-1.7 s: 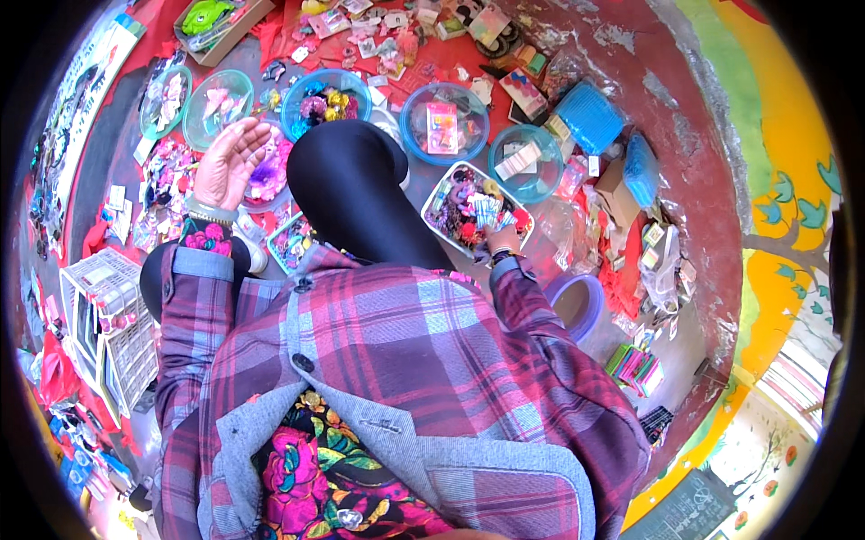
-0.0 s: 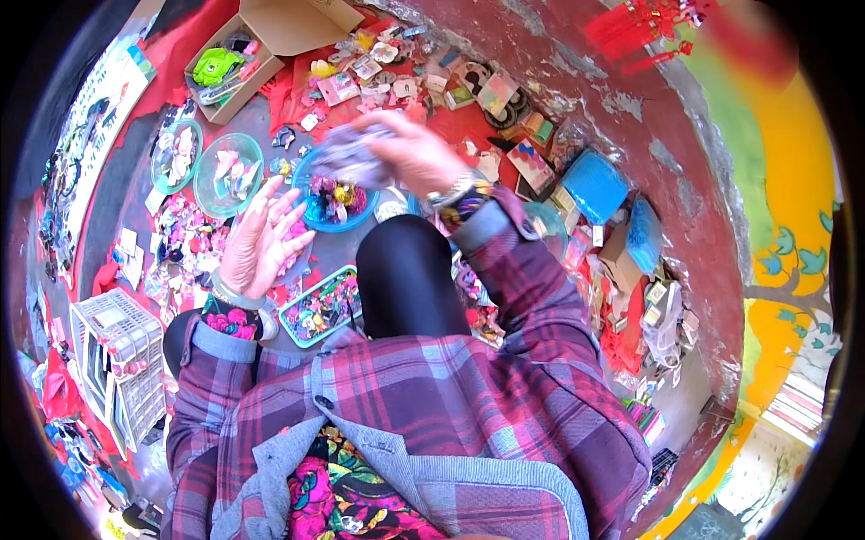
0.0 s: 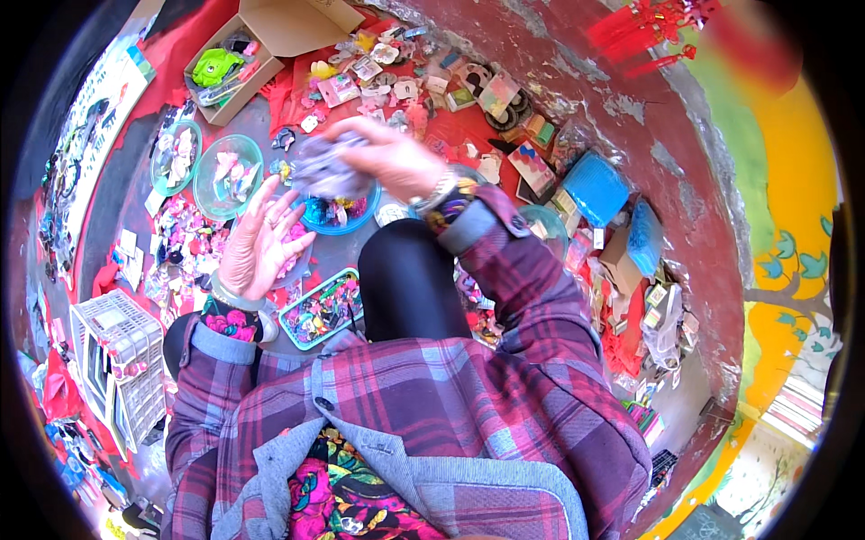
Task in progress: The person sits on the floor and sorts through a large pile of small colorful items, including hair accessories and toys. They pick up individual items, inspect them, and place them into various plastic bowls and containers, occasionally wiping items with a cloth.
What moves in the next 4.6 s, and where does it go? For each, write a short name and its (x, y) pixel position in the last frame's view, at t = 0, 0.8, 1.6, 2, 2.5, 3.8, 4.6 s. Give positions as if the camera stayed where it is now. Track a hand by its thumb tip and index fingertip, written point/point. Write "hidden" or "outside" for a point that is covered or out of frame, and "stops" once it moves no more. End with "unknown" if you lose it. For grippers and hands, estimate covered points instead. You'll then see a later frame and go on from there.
purple knitted cloth: (328, 166) (252, 247) (256, 249) (249, 254) (249, 259) (250, 258) (255, 275)
blue starfish hair clip: hidden hidden hidden (412, 149) (412, 149) (401, 127) (359, 128)
left hand: (256, 209)/(281, 182) (237, 229)/(249, 220) (240, 232)/(253, 223) (234, 239)/(247, 228) (233, 243)/(248, 234) (226, 236)/(244, 233) (238, 245)/(245, 253)
right hand: (353, 158)/(339, 144) (491, 196)/(493, 197) (416, 137)/(423, 134) (411, 159)/(413, 155) (426, 139)/(427, 136) (401, 134)/(398, 123) (363, 136)/(362, 122)

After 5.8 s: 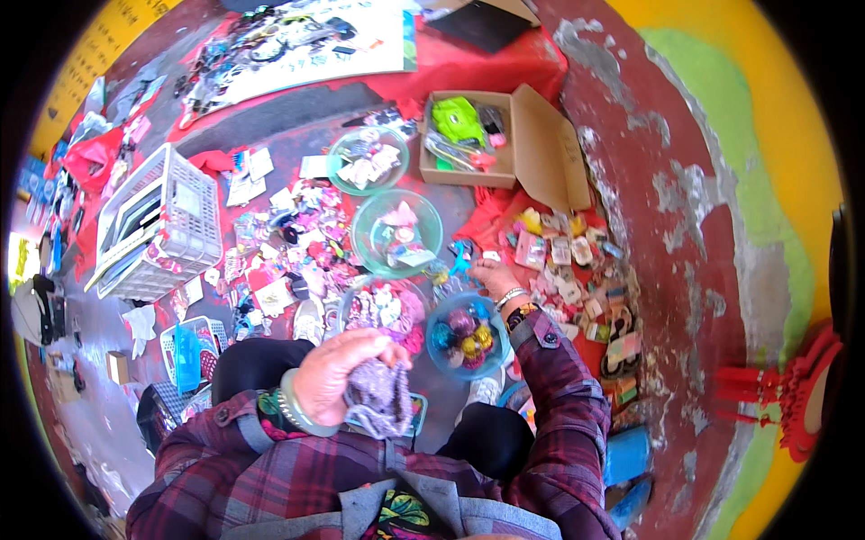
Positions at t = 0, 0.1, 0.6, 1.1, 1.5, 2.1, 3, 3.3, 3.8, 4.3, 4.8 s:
purple knitted cloth: (380, 396) (376, 394) (365, 396) (387, 397) (406, 383) (405, 381) (386, 382) (382, 382) (373, 394) (366, 391) (392, 386)
blue starfish hair clip: (461, 256) (443, 264) hidden hidden hidden hidden hidden hidden hidden hidden hidden
white scalloped card of pink clips: (551, 316) (551, 316) (551, 316) (551, 316) (551, 316) (553, 319) (522, 275) (490, 277) (429, 266) hidden hidden
left hand: (380, 340)/(389, 363) (378, 338)/(387, 361) (369, 340)/(377, 362) (388, 346)/(393, 364) (408, 337)/(413, 352) (406, 337)/(408, 351) (385, 336)/(392, 351) (380, 337)/(387, 351) (376, 347)/(383, 363) (367, 343)/(371, 362) (390, 339)/(395, 356)
right hand: (470, 271)/(471, 271) (453, 269)/(455, 270) (446, 104)/(439, 111) (592, 343)/(588, 341) (557, 349)/(562, 345) (557, 338)/(559, 331) (528, 291)/(522, 294) (498, 292)/(494, 289) (438, 267)/(440, 274) (426, 237)/(419, 246) (557, 340)/(557, 353)

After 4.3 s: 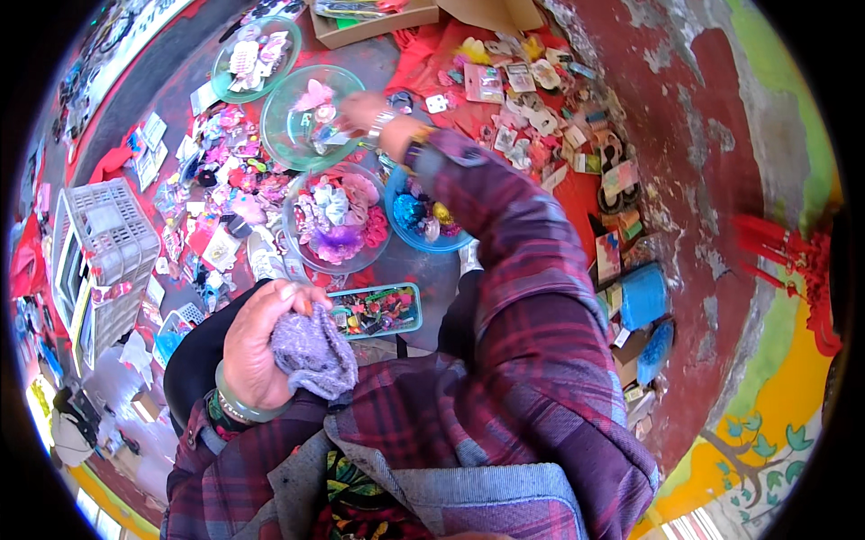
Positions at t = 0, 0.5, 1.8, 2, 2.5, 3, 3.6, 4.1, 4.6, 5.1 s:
purple knitted cloth: (314, 351) (351, 320) (365, 312) (366, 314) (357, 318) (354, 318) (350, 347) (288, 375) (251, 381) (333, 334)
white rectangular hair clip packet: (554, 177) (554, 177) (576, 189) (601, 198) (562, 192) (569, 196) (536, 163) (305, 38) hidden hidden
left hand: (290, 287)/(305, 309) (325, 261)/(339, 280) (343, 255)/(356, 272) (344, 255)/(356, 274) (332, 258)/(347, 278) (332, 259)/(345, 280) (327, 282)/(343, 301) (254, 307)/(276, 328) (220, 318)/(243, 338) (296, 270)/(312, 291)
right hand: (357, 105)/(352, 118) (548, 183)/(551, 196) (558, 198)/(557, 198) (580, 206)/(578, 199) (542, 197)/(544, 190) (554, 204)/(551, 204) (539, 181)/(533, 169) (318, 69)/(321, 69) (371, 129)/(374, 131) (514, 190)/(510, 193)

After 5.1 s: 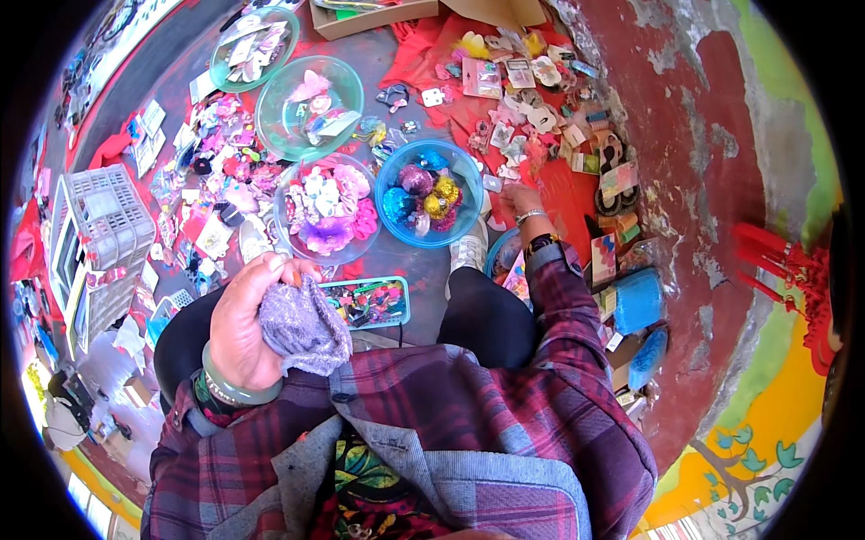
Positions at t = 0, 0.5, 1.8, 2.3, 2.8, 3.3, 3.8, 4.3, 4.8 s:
purple knitted cloth: (304, 324) (347, 283) (346, 288) (333, 295) stops
left hand: (269, 261)/(285, 281) (322, 222)/(336, 241) (323, 229)/(335, 248) (310, 235)/(323, 254) stops
right hand: (505, 184)/(502, 187) (483, 137)/(498, 143) (502, 137)/(512, 136) (538, 168)/(537, 167) (551, 195)/(552, 195) (535, 183)/(542, 180) (491, 183)/(497, 180) (493, 185)/(500, 182) (519, 185)/(515, 189)

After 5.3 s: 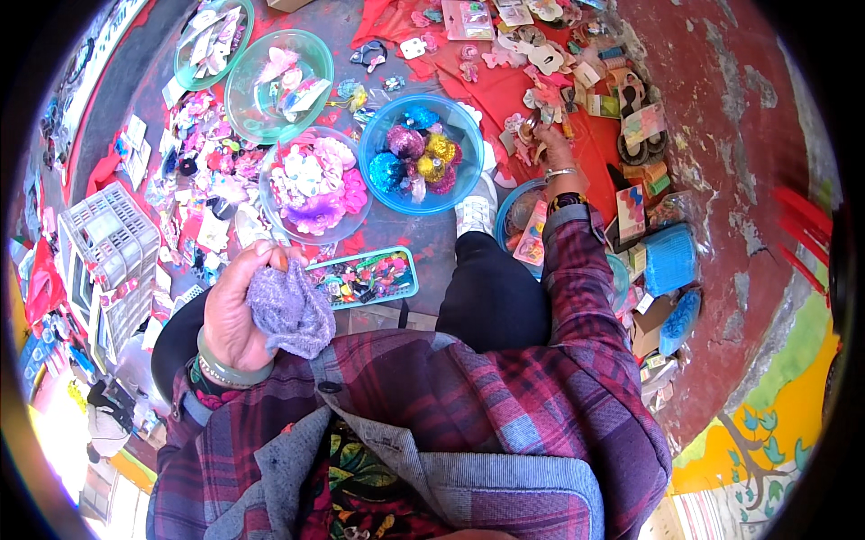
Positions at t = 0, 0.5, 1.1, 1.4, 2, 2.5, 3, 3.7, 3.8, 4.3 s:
purple knitted cloth: (289, 308) (288, 310) (296, 305) (300, 301) (300, 303) (302, 302) (295, 305) (300, 297) (301, 288) (301, 288)
small bunch of yellow and orange hair clips: hidden (534, 129) (568, 136) (576, 138) (542, 131) (557, 139) (565, 242) (548, 222) (548, 222) hidden
pink starfish hair clip: hidden hidden hidden hidden hidden hidden hidden (551, 79) (551, 79) (531, 81)
left hand: (259, 247)/(272, 265) (257, 249)/(271, 266) (264, 244)/(280, 263) (270, 240)/(286, 259) (269, 243)/(285, 262) (273, 240)/(289, 258) (263, 245)/(279, 265) (271, 236)/(288, 254) (275, 227)/(290, 246) (270, 228)/(286, 245)
right hand: (534, 129)/(531, 129) (532, 123)/(527, 118) (561, 145)/(562, 146) (575, 146)/(574, 150) (557, 133)/(553, 132) (554, 129)/(559, 138) (556, 224)/(558, 226) (526, 124)/(517, 111) (558, 101)/(560, 90) (535, 97)/(546, 82)

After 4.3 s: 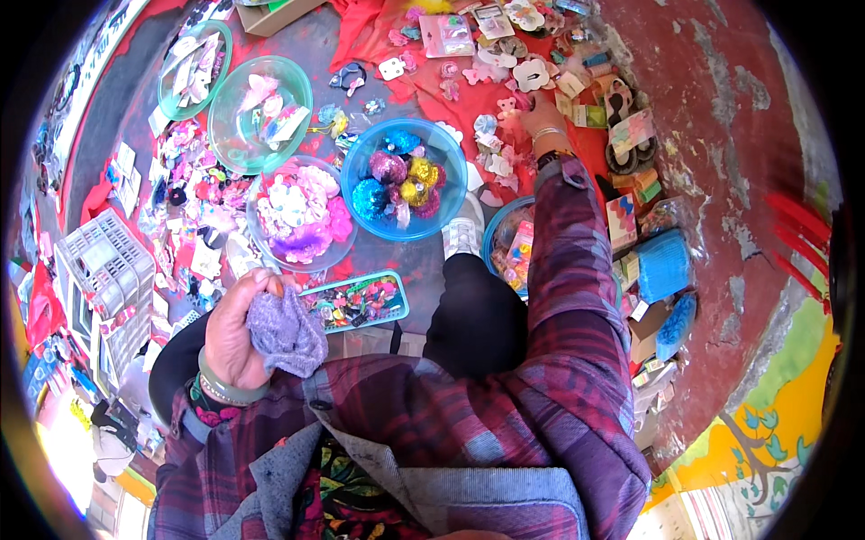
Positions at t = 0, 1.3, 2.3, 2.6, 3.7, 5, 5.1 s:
purple knitted cloth: (286, 331) (199, 397) (159, 419) (177, 408) (194, 352) (201, 364) (200, 366)
pink starfish hair clip: (516, 97) outside (200, 49) (189, 61) stops
pink packet of hair accessories: (446, 35) (446, 35) (446, 35) (446, 35) (446, 35) (291, 58) (280, 62)
left hand: (254, 273)/(270, 290) (159, 345)/(177, 359) (131, 379)/(147, 390) (137, 365)/(152, 380) (153, 304)/(168, 319) (159, 320)/(175, 332) (158, 323)/(174, 336)
right hand: (522, 112)/(533, 95) outside (314, 70)/(318, 74) (497, 107)/(488, 109) (482, 50)/(479, 53) (330, 41)/(328, 32) (317, 43)/(315, 35)

